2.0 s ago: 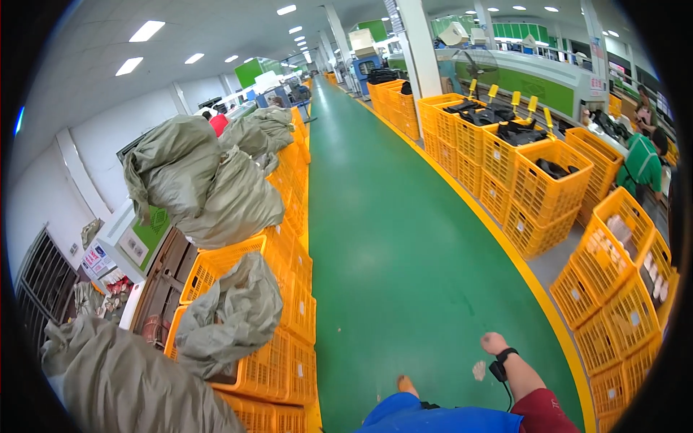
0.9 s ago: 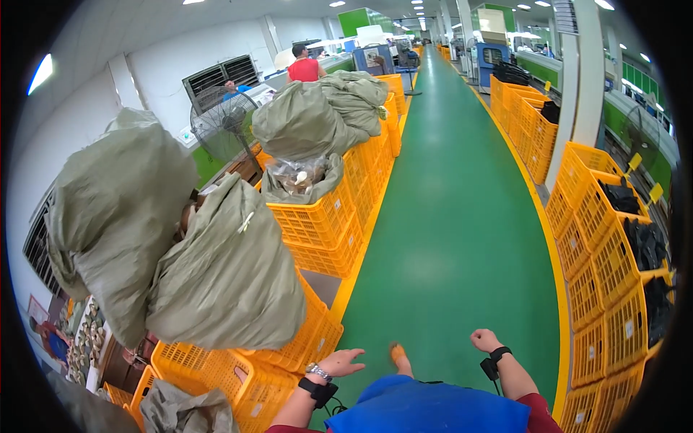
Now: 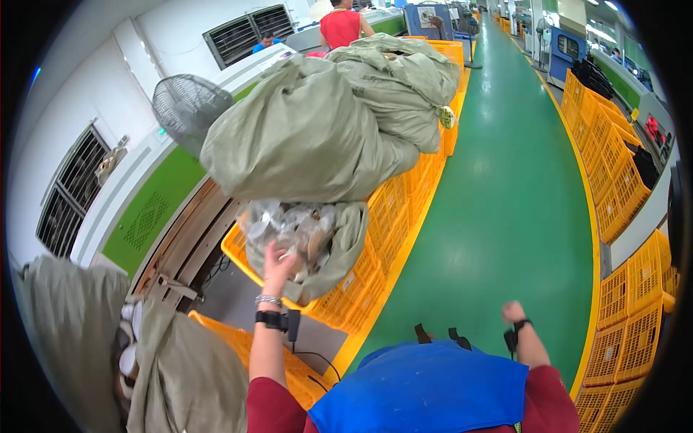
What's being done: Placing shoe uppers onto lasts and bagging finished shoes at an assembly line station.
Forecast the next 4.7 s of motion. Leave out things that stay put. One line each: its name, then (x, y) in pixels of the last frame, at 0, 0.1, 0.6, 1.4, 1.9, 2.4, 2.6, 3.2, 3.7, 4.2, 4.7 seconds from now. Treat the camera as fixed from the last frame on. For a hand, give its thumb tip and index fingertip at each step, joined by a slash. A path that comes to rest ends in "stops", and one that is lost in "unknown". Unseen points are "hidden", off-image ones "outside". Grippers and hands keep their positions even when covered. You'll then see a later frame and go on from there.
large full green woven sack: (301, 135) (301, 135) (318, 126) (301, 89) (307, 122) (313, 131) (307, 133) (310, 139) stops
open green sack of shoe uppers: (316, 251) (316, 251) (316, 251) (316, 251) (316, 251) (316, 251) (316, 251) (300, 247) (284, 243) (274, 240) (224, 191)
clear plastic bag of shoe uppers: (290, 229) (290, 229) (290, 229) (290, 229) (290, 229) (290, 229) (290, 229) (290, 229) (278, 231) (244, 232) (197, 175)
left hand: (295, 257)/(275, 240) (280, 238)/(259, 231) (235, 210)/(244, 203) (225, 127)/(236, 121) (256, 124)/(258, 131) (269, 218)/(245, 211) (275, 241)/(255, 236) (264, 279)/(267, 281) (245, 282)/(254, 277) (257, 285)/(256, 283) (196, 220)/(195, 210)
right hand: (504, 308)/(504, 314) (491, 264)/(493, 268) (432, 168)/(434, 174) (388, 174)/(388, 186) (375, 190)/(384, 199) (404, 178)/(413, 176) (387, 182)/(396, 176) (344, 221)/(351, 219) (336, 215)/(332, 216) (276, 275)/(278, 275) (254, 135)/(254, 130)

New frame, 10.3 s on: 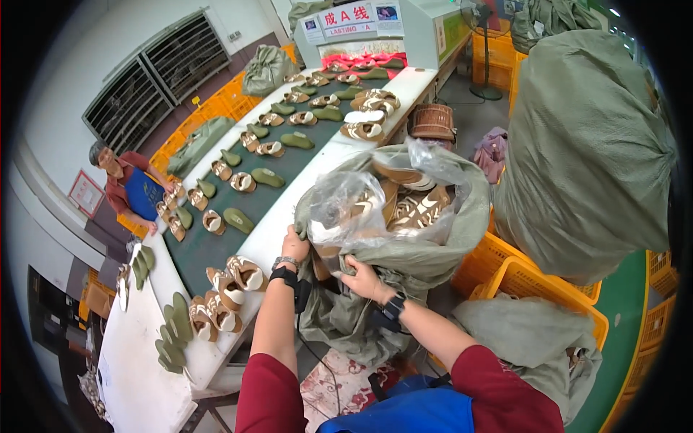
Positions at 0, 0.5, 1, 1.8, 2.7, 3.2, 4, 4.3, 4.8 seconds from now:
open green sack of shoe uppers: (388, 238) (376, 245) (378, 259) (348, 242) (353, 249) (356, 257) (353, 248) stops
clear plastic bag of shoe uppers: (379, 200) (385, 206) (402, 260) (323, 213) (381, 226) stops
left hand: (306, 238)/(295, 225) (327, 335)/(302, 307) (303, 320)/(300, 309) (304, 290)/(276, 253) (342, 277)/(331, 249) (329, 318)/(314, 287) outside/(239, 429) outside outside
right hand: (337, 272)/(338, 264) (338, 278)/(342, 271) (457, 253)/(461, 248) (334, 243)/(334, 244) (394, 240)/(397, 231) (423, 253)/(430, 238) (336, 336)/(335, 318) (267, 413)/(266, 407) (332, 407)/(332, 402)

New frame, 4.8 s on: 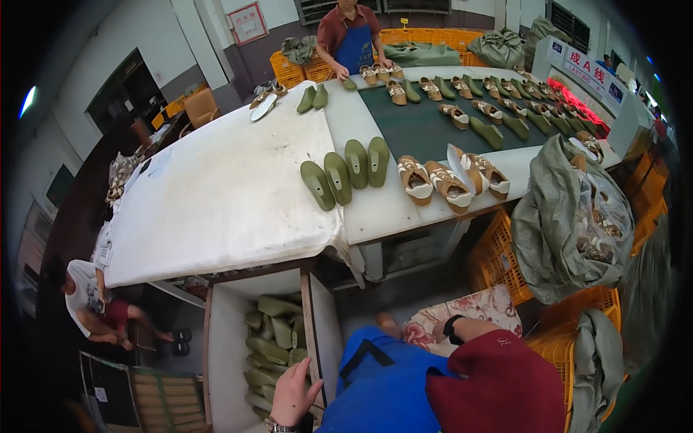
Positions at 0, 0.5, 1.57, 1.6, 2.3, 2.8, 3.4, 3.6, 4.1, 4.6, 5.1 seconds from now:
green plastic shoe last: (378, 161) (380, 161) (450, 134) (452, 140) (451, 132) (452, 134) (457, 128) stops
green plastic shoe last: (356, 163) (356, 163) (356, 163) (356, 163) (357, 159) (399, 143) (408, 137) stops
brown and white shoe upper: (415, 179) (415, 179) (415, 179) (415, 179) (415, 179) (415, 179) (410, 176) (408, 183) (380, 143) (372, 139) (362, 156)
brown and white shoe upper: (466, 169) (466, 169) (466, 169) (466, 169) (466, 169) (466, 169) (462, 172) (461, 174) (454, 137) (436, 135) (436, 131)
left hand: (322, 383)/(307, 359) (324, 242)/(319, 222) (366, 191)/(358, 182) (367, 189)/(359, 180) (355, 170)/(339, 160) (403, 155)/(391, 143) (412, 202)/(412, 192) (413, 211)/(413, 201) (389, 171)/(388, 163) (376, 159)/(376, 150) (364, 175)/(360, 166)
right hand: (439, 344)/(436, 339) (373, 161)/(380, 149) (453, 129)/(453, 123) (456, 136)/(455, 130) (458, 142)/(454, 138) (463, 148)/(462, 143) (488, 189)/(492, 182) (486, 192)/(488, 182) (468, 152)/(471, 146) (444, 146)/(444, 147) (442, 142)/(440, 143)

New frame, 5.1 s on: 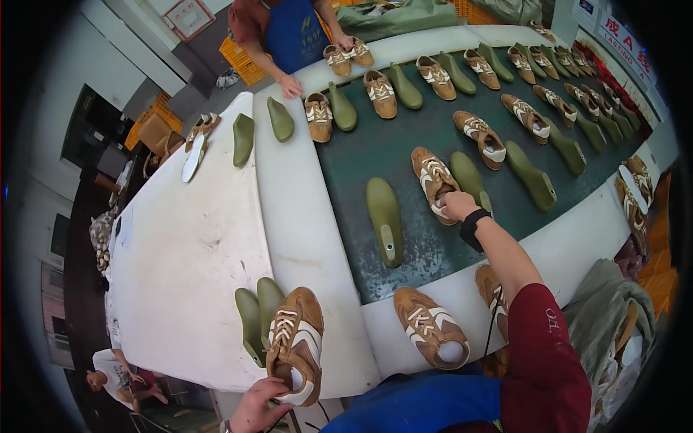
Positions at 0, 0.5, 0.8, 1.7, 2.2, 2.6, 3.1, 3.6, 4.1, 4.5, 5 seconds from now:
open green sack of shoe uppers: (606, 330) (606, 330) (606, 330) (606, 330) (606, 330) (606, 330) (606, 330) (606, 330) (606, 330) (606, 330) (564, 344)
brown and white shoe upper: (296, 344) (238, 333) (203, 380) (345, 174) (341, 183) (346, 180) stops
brown and white shoe upper: (436, 185) (449, 177) (447, 176) (440, 188) (440, 168) (443, 158) stops
left hand: (294, 409)/(288, 390) (257, 372)/(247, 359) (225, 405)/(213, 394) (353, 200)/(351, 187) (349, 214)/(344, 197) (347, 176)/(340, 157) (294, 300)/(283, 284) (270, 377)/(273, 370) outside (560, 409)/(588, 404) (512, 371)/(516, 358)
right hand: (446, 211)/(442, 208) (462, 201)/(459, 196) (463, 200)/(460, 195) (453, 218)/(450, 213) (447, 201)/(440, 183) (356, 260)/(352, 231) (309, 393)/(300, 365) (310, 430)/(303, 388) outside (531, 422)/(549, 415) (582, 414)/(596, 410)

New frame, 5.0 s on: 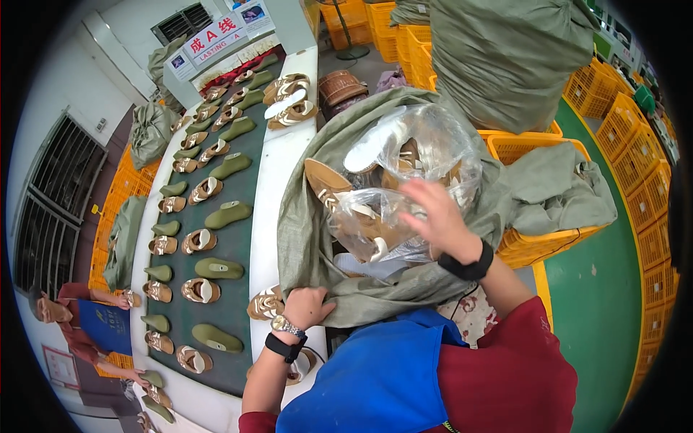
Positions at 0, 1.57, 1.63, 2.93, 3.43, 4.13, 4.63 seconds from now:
clear plastic bag of shoe uppers: (398, 189) (387, 200) (390, 199) hidden outside outside outside
brown and white shoe upper: hidden hidden hidden (421, 213) (405, 216) (398, 197) (395, 219)
left hand: (333, 303)/(323, 297) (355, 292)/(348, 289) (355, 291)/(348, 289) unknown
right hand: (404, 214)/(405, 189) (399, 179)/(385, 142) (406, 157)/(392, 115) (426, 204)/(426, 185) (396, 219)/(405, 192) (417, 212)/(407, 196) (423, 229)/(414, 219)

